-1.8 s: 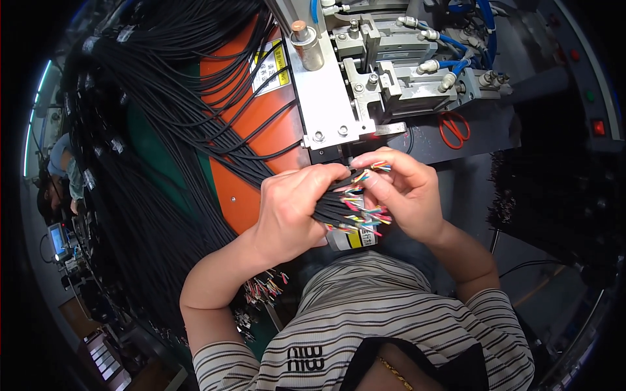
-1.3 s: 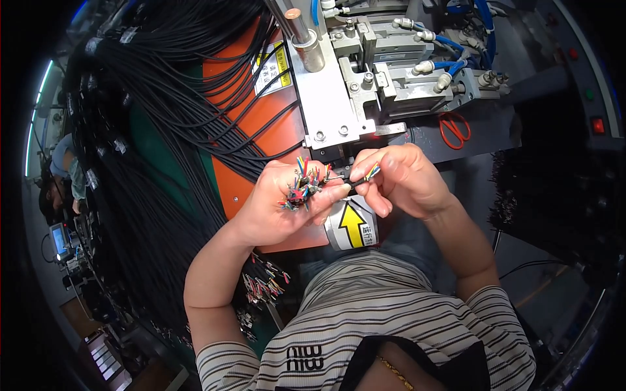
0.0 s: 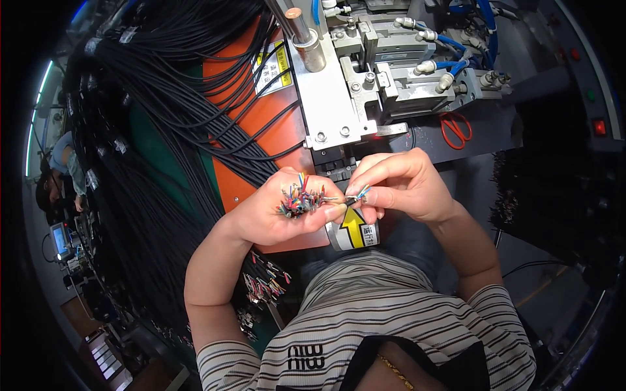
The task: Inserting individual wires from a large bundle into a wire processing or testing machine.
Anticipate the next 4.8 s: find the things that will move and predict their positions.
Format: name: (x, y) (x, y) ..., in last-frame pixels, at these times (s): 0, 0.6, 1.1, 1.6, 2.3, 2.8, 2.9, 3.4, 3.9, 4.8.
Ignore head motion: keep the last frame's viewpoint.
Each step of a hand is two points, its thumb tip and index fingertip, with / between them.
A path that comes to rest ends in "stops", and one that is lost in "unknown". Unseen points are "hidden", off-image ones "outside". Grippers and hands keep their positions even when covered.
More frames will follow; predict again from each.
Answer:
bundle of black cables with colored wire ends: (296, 199) (315, 189) (346, 221) (349, 215) (351, 218) (361, 214) (359, 211) (327, 199) (328, 207) (339, 214)
black cable with colored wire ends: (352, 200) (355, 186) (356, 169) (356, 168) (358, 166) (358, 163) (357, 162) hidden hidden hidden
left hand: (335, 214)/(333, 217) (345, 200)/(343, 205) (338, 216)/(354, 173) (338, 201)/(353, 168) (338, 201)/(355, 170) (345, 194)/(355, 170) (341, 194)/(354, 167) (313, 186)/(318, 160) (341, 202)/(338, 173) (343, 204)/(341, 180)
right hand: (364, 197)/(351, 192) (368, 184)/(359, 181) (371, 171)/(379, 172) (373, 170)/(376, 166) (370, 168)/(374, 164) (366, 167)/(373, 163) (371, 167)/(373, 161) (376, 188)/(360, 174) (374, 165)/(351, 164) (372, 166)/(351, 160)

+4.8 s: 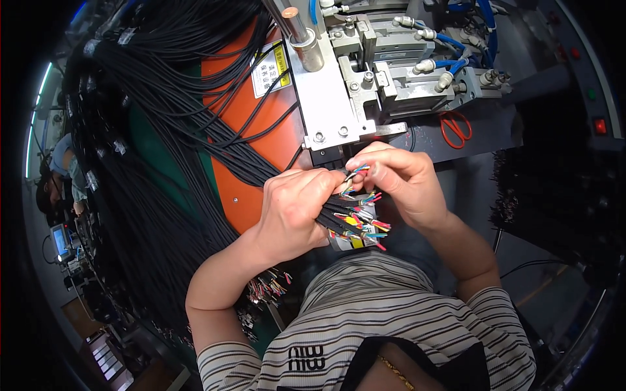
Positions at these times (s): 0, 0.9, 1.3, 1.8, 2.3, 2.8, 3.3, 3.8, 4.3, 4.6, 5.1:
bundle of black cables with colored wire ends: (337, 214) (337, 205) (350, 214) (363, 214) (331, 214) (328, 214) (332, 208) (330, 210) (341, 210) (339, 212) (333, 198)
black cable with colored wire ends: (350, 176) (354, 171) (354, 166) (356, 163) (350, 168) hidden hidden hidden hidden hidden hidden
black cable with colored wire ends: hidden hidden hidden hidden hidden (356, 181) (343, 174) (347, 170) (348, 176) (354, 177) (353, 174)
left hand: (341, 204)/(339, 180) (335, 200)/(347, 174) (333, 207)/(349, 168) (339, 205)/(361, 165) (309, 195)/(326, 171) (324, 197)/(329, 180) (341, 198)/(336, 171) (342, 191)/(336, 173) (345, 198)/(343, 180) (355, 201)/(347, 181) (340, 206)/(346, 192)
right hand: (370, 166)/(349, 160) (366, 177)/(372, 172) (370, 171)/(375, 169) (372, 166)/(372, 159) (369, 162)/(372, 161) (365, 198)/(351, 180) (371, 164)/(355, 153) (366, 161)/(350, 157) (356, 189)/(347, 166) (369, 180)/(351, 169) (363, 180)/(364, 168)

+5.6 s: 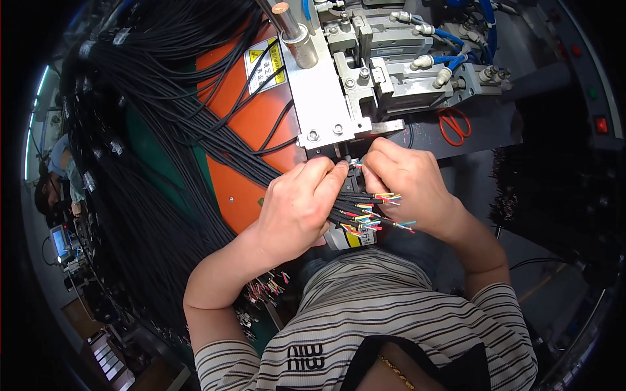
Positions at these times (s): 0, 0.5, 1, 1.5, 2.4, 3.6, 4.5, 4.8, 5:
bundle of black cables with colored wire ends: (346, 208) (356, 211) (336, 207) (324, 205) (322, 192) (334, 200) (330, 199) (337, 212) (342, 213)
left hand: (322, 209)/(346, 164) (334, 200)/(352, 163) (314, 193)/(332, 165) (314, 189)/(325, 162) (334, 196)/(342, 164) (337, 195)/(341, 169) (338, 197)/(342, 172) (342, 193)/(338, 177) (343, 191)/(340, 176)
right hand: (367, 170)/(373, 169) (371, 164)/(372, 163) (366, 159)/(369, 156) (367, 195)/(355, 178) (379, 155)/(358, 149) (366, 178)/(357, 159) (366, 170)/(360, 161) (362, 181)/(357, 170) (363, 176)/(361, 168)

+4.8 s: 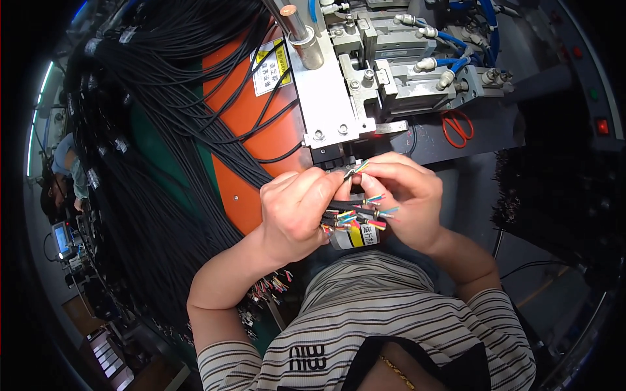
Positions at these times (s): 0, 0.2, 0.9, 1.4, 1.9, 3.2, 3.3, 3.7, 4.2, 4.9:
bundle of black cables with colored wire ends: (339, 211) (344, 212) (346, 208) (349, 211) (351, 213) (324, 199) (326, 204) (334, 206) stops
black cable with colored wire ends: (349, 175) (351, 174) (354, 165) (356, 164) (355, 165) (297, 141) hidden hidden hidden hidden
left hand: (344, 193)/(341, 177) (346, 191)/(342, 176) (331, 198)/(347, 164) (334, 204)/(353, 166) (336, 202)/(353, 168) (296, 175)/(303, 150) (304, 186)/(316, 161) (341, 203)/(345, 174) (346, 204)/(344, 180) (338, 199)/(344, 184)
right hand: (364, 181)/(359, 170) (366, 176)/(364, 169) (369, 170)/(370, 164) (369, 165)/(370, 160) (369, 166)/(370, 159) (375, 193)/(368, 177) (374, 189)/(363, 164) (375, 172)/(359, 164) (365, 178)/(357, 173) (371, 174)/(356, 170)

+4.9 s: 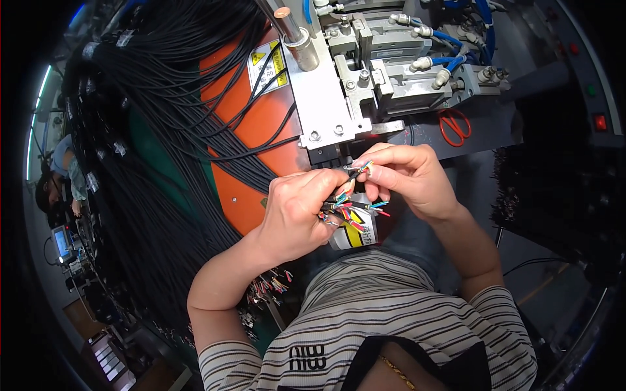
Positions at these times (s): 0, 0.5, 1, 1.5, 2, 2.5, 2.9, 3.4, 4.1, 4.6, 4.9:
bundle of black cables with colored wire ends: (335, 208) (341, 213) (349, 218) (359, 216) (355, 215) (319, 216) (321, 203) (326, 208) (333, 213) stops
black cable with colored wire ends: (355, 173) (352, 165) (354, 164) (354, 160) (352, 162) (344, 166) hidden hidden hidden hidden hidden
black cable with colored wire ends: hidden hidden hidden hidden hidden hidden (345, 187) (359, 172) (359, 176) (345, 172) (352, 174)
left hand: (336, 199)/(342, 184) (329, 206)/(342, 167) (335, 211)/(355, 167) (341, 194)/(350, 166) (338, 200)/(350, 170) (306, 197)/(317, 170) (319, 181)/(322, 161) (342, 205)/(342, 169) (337, 206)/(348, 174) (342, 194)/(340, 184) (340, 194)/(341, 187)
right hand: (369, 173)/(354, 169) (370, 169)/(374, 166) (366, 169)/(370, 166) (369, 164)/(369, 157) (366, 162)/(364, 153) (364, 163)/(367, 162) (369, 199)/(352, 174) (374, 169)/(363, 159) (370, 156)/(358, 163) (354, 189)/(345, 151) (368, 166)/(349, 158)

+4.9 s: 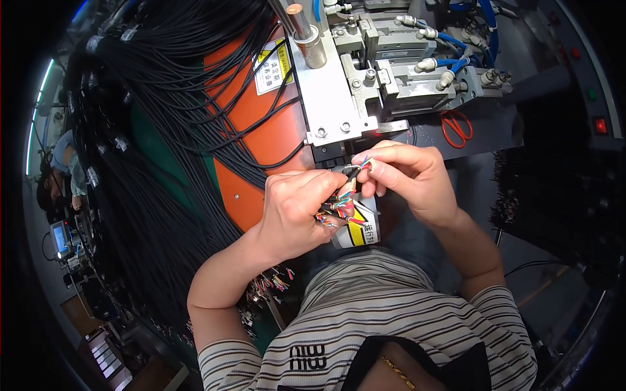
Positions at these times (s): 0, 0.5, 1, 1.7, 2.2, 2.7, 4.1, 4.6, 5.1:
bundle of black cables with colored wire ends: (334, 208) (341, 210) (355, 217) (315, 211) (316, 207) (331, 207) (346, 212) (355, 214) (318, 207)
black cable with colored wire ends: hidden hidden hidden hidden (326, 183) (357, 178) (356, 164) (358, 162) (346, 167)
left hand: (343, 192)/(344, 185) (328, 203)/(346, 164) (338, 206)/(360, 166) (302, 195)/(317, 168) (321, 194)/(319, 166) (346, 194)/(344, 179) (334, 203)/(352, 164) (341, 197)/(359, 165) (305, 192)/(321, 165)
right hand: (371, 164)/(353, 156) (371, 166)/(377, 165) (370, 167)/(375, 166) (369, 162)/(371, 160) (349, 178)/(335, 170) (364, 176)/(354, 167) (371, 169)/(375, 166) (374, 165)/(376, 162) (370, 159)/(373, 158)

